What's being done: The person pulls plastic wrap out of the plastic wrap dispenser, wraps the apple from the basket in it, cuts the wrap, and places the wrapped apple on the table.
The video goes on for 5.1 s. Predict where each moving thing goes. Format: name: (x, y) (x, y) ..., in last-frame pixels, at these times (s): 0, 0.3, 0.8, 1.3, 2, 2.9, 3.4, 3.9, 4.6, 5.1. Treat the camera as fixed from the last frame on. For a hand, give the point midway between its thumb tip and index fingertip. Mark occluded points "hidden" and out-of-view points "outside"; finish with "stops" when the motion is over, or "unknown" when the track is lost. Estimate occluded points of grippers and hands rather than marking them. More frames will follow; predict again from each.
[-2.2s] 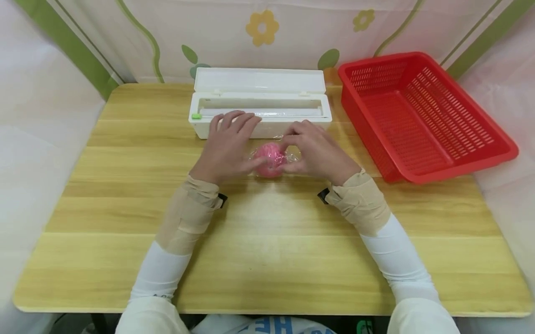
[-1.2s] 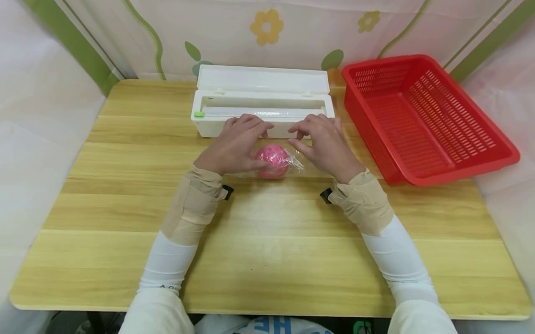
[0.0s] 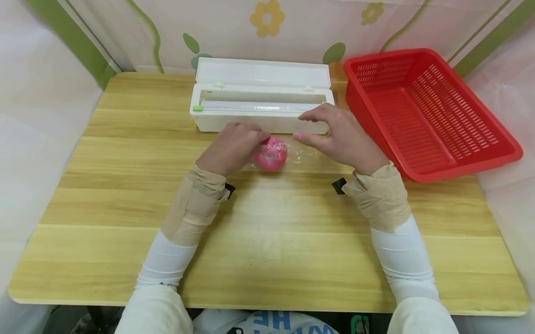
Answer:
pink apple: (271, 154) (271, 154) (275, 153) (276, 155) (270, 144) (274, 115) (281, 114) (287, 117) (287, 126) (283, 133)
clear plastic wrap sheet: (280, 153) (280, 151) (284, 149) (286, 150) (285, 139) (292, 117) (297, 120) (302, 121) (304, 124) (299, 132)
left hand: (267, 146) (271, 144) (277, 143) (276, 153) (273, 141) (281, 120) (286, 116) (290, 121) (292, 128) (282, 131)
right hand: (297, 128) (289, 140) (291, 144) (297, 138) (301, 128) (316, 104) (317, 107) (327, 106) (327, 97) (317, 100)

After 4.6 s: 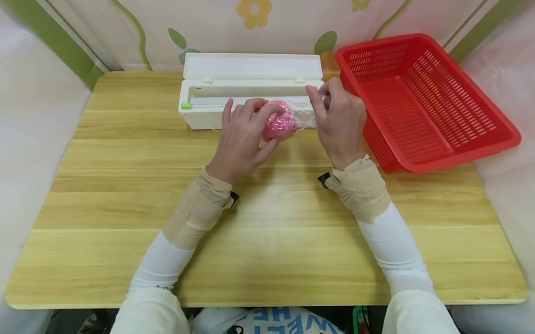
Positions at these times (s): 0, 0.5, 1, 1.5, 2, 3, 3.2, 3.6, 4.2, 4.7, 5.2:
pink apple: (278, 121) (273, 128) (276, 122) (281, 119) (286, 121) (291, 127) (292, 126) (284, 115) (289, 121) (253, 101) (256, 116)
clear plastic wrap sheet: (294, 118) (290, 126) (295, 117) (299, 116) (298, 118) (296, 129) (296, 128) (289, 117) (290, 120) (276, 106) (279, 119)
left hand: (282, 122) (272, 126) (275, 122) (280, 116) (284, 118) (288, 126) (288, 126) (283, 115) (288, 118) (249, 96) (253, 113)
right hand: (317, 89) (306, 92) (318, 83) (322, 82) (310, 87) (289, 92) (290, 92) (322, 77) (293, 85) (312, 77) (302, 88)

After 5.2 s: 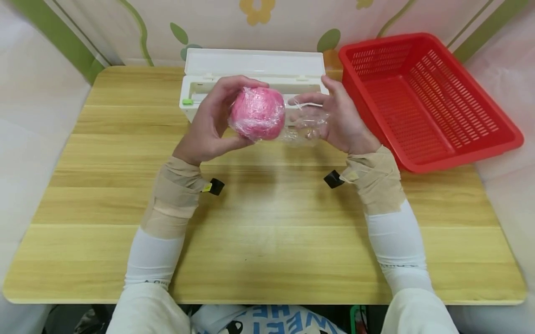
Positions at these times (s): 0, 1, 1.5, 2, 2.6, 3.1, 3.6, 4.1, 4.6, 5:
pink apple: (258, 113) (240, 96) (242, 92) (244, 88) (254, 99) (274, 112) (281, 116) (286, 119) (288, 123) (283, 126)
clear plastic wrap sheet: (282, 117) (267, 96) (269, 95) (269, 86) (276, 99) (288, 111) (296, 111) (296, 113) (292, 120) (285, 125)
left hand: (256, 110) (234, 96) (236, 89) (239, 88) (250, 96) (270, 110) (276, 117) (283, 122) (286, 127) (285, 131)
right hand: (305, 86) (301, 89) (296, 114) (304, 85) (294, 96) (314, 90) (325, 82) (324, 83) (312, 90) (299, 102)

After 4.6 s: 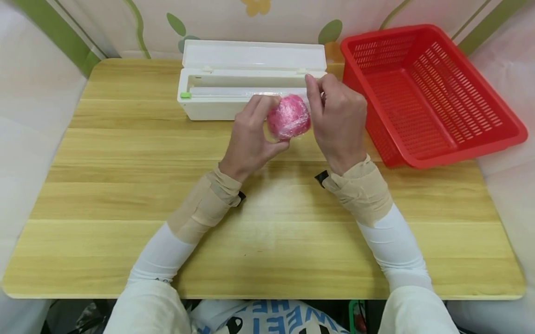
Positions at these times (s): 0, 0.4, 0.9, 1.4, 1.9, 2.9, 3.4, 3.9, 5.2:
pink apple: (288, 117) (283, 120) (275, 117) (267, 110) (275, 106) (284, 119) (278, 115) (287, 123) (270, 135)
clear plastic wrap sheet: (293, 114) (284, 119) (276, 115) (269, 109) (275, 106) (284, 119) (278, 115) (287, 123) (270, 135)
left hand: (286, 122) (285, 125) (279, 119) (270, 109) (266, 102) (279, 111) (280, 107) (288, 112) (268, 135)
right hand: (312, 83) (299, 95) (286, 121) (279, 111) (282, 79) (285, 81) (299, 73) (292, 101) (267, 135)

